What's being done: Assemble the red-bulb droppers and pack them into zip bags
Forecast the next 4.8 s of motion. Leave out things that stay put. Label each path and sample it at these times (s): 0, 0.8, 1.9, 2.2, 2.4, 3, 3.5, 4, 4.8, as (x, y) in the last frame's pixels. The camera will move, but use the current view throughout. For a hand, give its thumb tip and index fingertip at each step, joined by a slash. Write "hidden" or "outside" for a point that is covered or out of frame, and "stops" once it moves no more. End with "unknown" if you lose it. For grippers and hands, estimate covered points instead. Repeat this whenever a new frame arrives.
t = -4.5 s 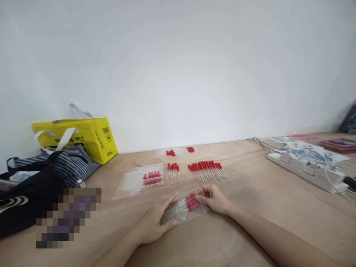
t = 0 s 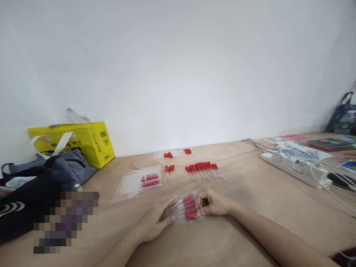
clear zip bag: (185, 208) (184, 198) (186, 196) (187, 197) (187, 196) (186, 193) (183, 192) (185, 194) (149, 172)
left hand: (173, 219)/(177, 199) (182, 228)/(183, 213) (175, 214)/(179, 213) (176, 212)/(179, 211) (176, 211)/(178, 212) (183, 206)/(186, 208) (182, 204)/(184, 207) (176, 202)/(177, 197) (144, 170)/(144, 170)
right hand: (197, 218)/(201, 211) (199, 209)/(198, 211) (201, 207)/(201, 209) (200, 207)/(201, 210) (200, 206)/(202, 210) (195, 205)/(197, 208) (188, 205)/(190, 207) (199, 204)/(197, 206) (196, 214)/(199, 214)

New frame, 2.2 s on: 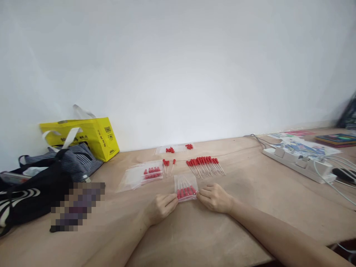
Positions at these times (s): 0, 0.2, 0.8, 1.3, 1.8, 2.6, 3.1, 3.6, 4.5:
clear zip bag: (186, 188) (186, 188) (185, 185) (183, 184) (184, 186) (150, 166) stops
clear zip bag: hidden hidden hidden hidden hidden hidden hidden (131, 177) (167, 198)
left hand: (176, 202)/(179, 202) (175, 201)/(178, 202) (183, 196)/(186, 198) (182, 195)/(183, 198) (176, 193)/(177, 188) (146, 163)/(146, 163) (136, 171)/(131, 170) (129, 173)/(124, 173) (169, 204)/(172, 191)
right hand: (199, 198)/(200, 201) (199, 197)/(201, 201) (194, 196)/(196, 199) (187, 196)/(190, 199) (198, 196)/(196, 197) (194, 204)/(198, 205) (193, 205)/(198, 207) (194, 205)/(197, 207) (193, 192)/(193, 196)

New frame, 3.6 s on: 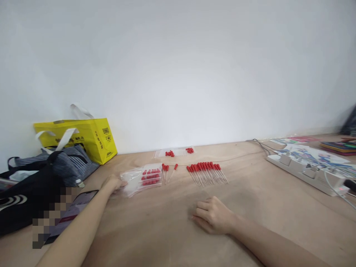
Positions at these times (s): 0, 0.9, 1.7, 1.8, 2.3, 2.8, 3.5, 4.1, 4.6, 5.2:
clear zip bag: (128, 183) (166, 212) (163, 210) (163, 210) (163, 210) (163, 210) (171, 209) (177, 218) (177, 218) (173, 218)
red-bulb dropper: (174, 171) (174, 171) hidden hidden hidden (205, 178) (191, 197) (182, 218) (179, 219) (176, 217)
red-bulb dropper: (166, 174) (166, 174) (166, 174) (166, 174) (166, 174) (166, 174) (166, 174) (166, 174) (166, 174) (188, 175)
red-bulb dropper: (164, 171) (164, 171) (165, 170) (167, 169) (172, 173) (185, 183) stops
left hand: (126, 178)/(121, 178) (167, 215)/(172, 200) unknown
right hand: (195, 218)/(199, 219) (194, 202)/(194, 206) (164, 172)/(162, 166) (167, 172)/(165, 166) (181, 180)/(176, 177) (205, 171)/(205, 168) (198, 189)/(197, 188) (192, 208)/(194, 200) (191, 199)/(191, 196) (187, 174)/(187, 174)

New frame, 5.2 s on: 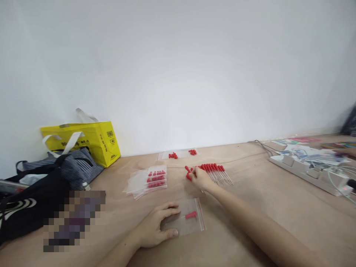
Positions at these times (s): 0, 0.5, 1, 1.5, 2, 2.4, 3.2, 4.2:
red-bulb dropper: (193, 176) (213, 190) (198, 204) (188, 213) hidden hidden hidden hidden
red-bulb dropper: (193, 182) (193, 182) (193, 182) (193, 182) (193, 182) (193, 182) (193, 182) (184, 183)
red-bulb dropper: hidden (197, 176) (197, 176) (197, 176) (196, 174) (198, 176) (195, 199) (183, 208)
left hand: (178, 235)/(181, 212) (180, 230)/(183, 210) (180, 230)/(183, 209) (179, 231)/(183, 208) (178, 232)/(182, 208) (179, 232)/(183, 208) (179, 231)/(181, 200) (179, 233)/(181, 204)
right hand: (191, 175)/(191, 176) (212, 183)/(216, 176) (202, 202)/(205, 197) (195, 211)/(198, 212) (195, 181)/(194, 181) (198, 177)/(197, 175) (200, 192)/(202, 188) (182, 187)/(182, 180)

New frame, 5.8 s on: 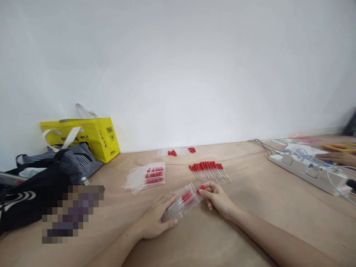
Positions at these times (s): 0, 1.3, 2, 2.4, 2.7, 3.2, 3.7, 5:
clear zip bag: (181, 203) (181, 205) (181, 205) (181, 203) (180, 203) (180, 204) (189, 206) (189, 196)
red-bulb dropper: (195, 173) (193, 163) (200, 183) (189, 191) (185, 193) hidden hidden hidden
left hand: (176, 222)/(179, 195) (171, 222)/(177, 200) (172, 219)/(177, 197) (172, 218)/(177, 194) (172, 219)/(177, 194) (171, 219)/(177, 195) (174, 204)/(181, 194) (179, 215)/(176, 212)
right hand: (199, 190)/(203, 190) (188, 167)/(187, 167) (207, 174)/(211, 177) (196, 185)/(198, 185) (188, 188)/(188, 189) (187, 191)/(186, 197) (202, 206)/(198, 199) (196, 221)/(190, 200)

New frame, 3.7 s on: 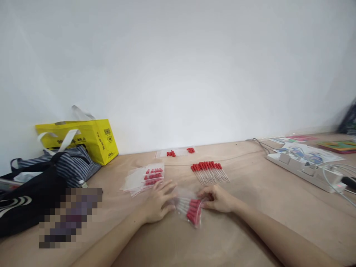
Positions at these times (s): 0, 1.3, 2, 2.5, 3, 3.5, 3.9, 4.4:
clear zip bag: (188, 207) (189, 196) (185, 190) stops
left hand: (173, 205)/(180, 195) (179, 216)/(175, 213) (177, 206)/(180, 204) (174, 200)/(177, 200) (175, 202)/(177, 202) (185, 198)/(189, 199) (182, 201)/(185, 201) (177, 201)/(179, 200)
right hand: (202, 207)/(197, 200) (196, 222)/(190, 201) (200, 197)/(200, 200) (199, 194)/(201, 198) (198, 194)/(199, 197) (194, 197)/(193, 199) (193, 199)/(191, 201) (195, 196)/(194, 200)

